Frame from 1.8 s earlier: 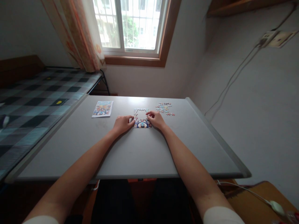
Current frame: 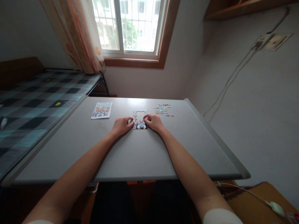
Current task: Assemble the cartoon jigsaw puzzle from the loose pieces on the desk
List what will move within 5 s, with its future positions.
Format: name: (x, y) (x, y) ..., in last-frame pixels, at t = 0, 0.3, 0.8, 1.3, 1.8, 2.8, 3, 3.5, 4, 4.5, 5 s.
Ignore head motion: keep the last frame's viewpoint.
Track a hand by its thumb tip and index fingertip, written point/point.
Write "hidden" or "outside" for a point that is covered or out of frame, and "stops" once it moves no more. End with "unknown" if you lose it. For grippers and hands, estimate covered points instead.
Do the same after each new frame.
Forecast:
small jigsaw puzzle piece: (169, 106) (169, 106) (169, 106) (169, 106) (169, 106) (169, 106) (169, 106) (169, 105) (169, 104) (168, 102) (152, 101)
right hand: (145, 119)/(143, 119) (145, 119)/(144, 119) (146, 120)/(144, 120) (146, 120)/(144, 120) (147, 120)/(144, 119) (170, 105)/(170, 104) (169, 105)/(169, 105) (169, 106)/(169, 106) (169, 106)/(169, 106) (169, 104)/(169, 103) (153, 102)/(152, 102)

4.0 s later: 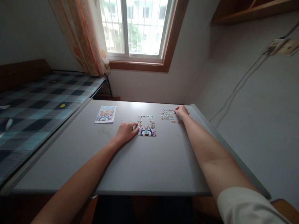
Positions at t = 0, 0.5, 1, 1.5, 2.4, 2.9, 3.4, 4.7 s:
small jigsaw puzzle piece: (175, 110) (174, 108) (159, 107) (149, 120) (144, 124) stops
right hand: (174, 111)/(174, 111) (175, 109)/(175, 108) (158, 108)/(158, 107) (148, 119)/(147, 119) (144, 124)/(142, 124) stops

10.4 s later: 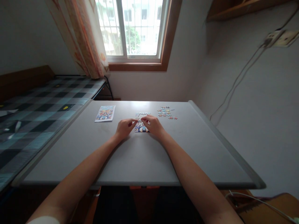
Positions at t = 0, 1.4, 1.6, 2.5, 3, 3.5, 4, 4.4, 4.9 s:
left hand: (137, 122)/(137, 122) (140, 129)/(139, 122) stops

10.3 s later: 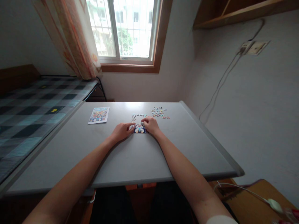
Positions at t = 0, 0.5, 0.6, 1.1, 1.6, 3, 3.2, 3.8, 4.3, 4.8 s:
right hand: (145, 122)/(141, 122) (143, 123)/(139, 123) (143, 122)/(139, 123) (143, 123)/(139, 123) (143, 123)/(139, 123) (143, 123)/(139, 123) (143, 123)/(139, 123) (143, 123)/(139, 123) (144, 122)/(140, 120) (147, 121)/(146, 118)

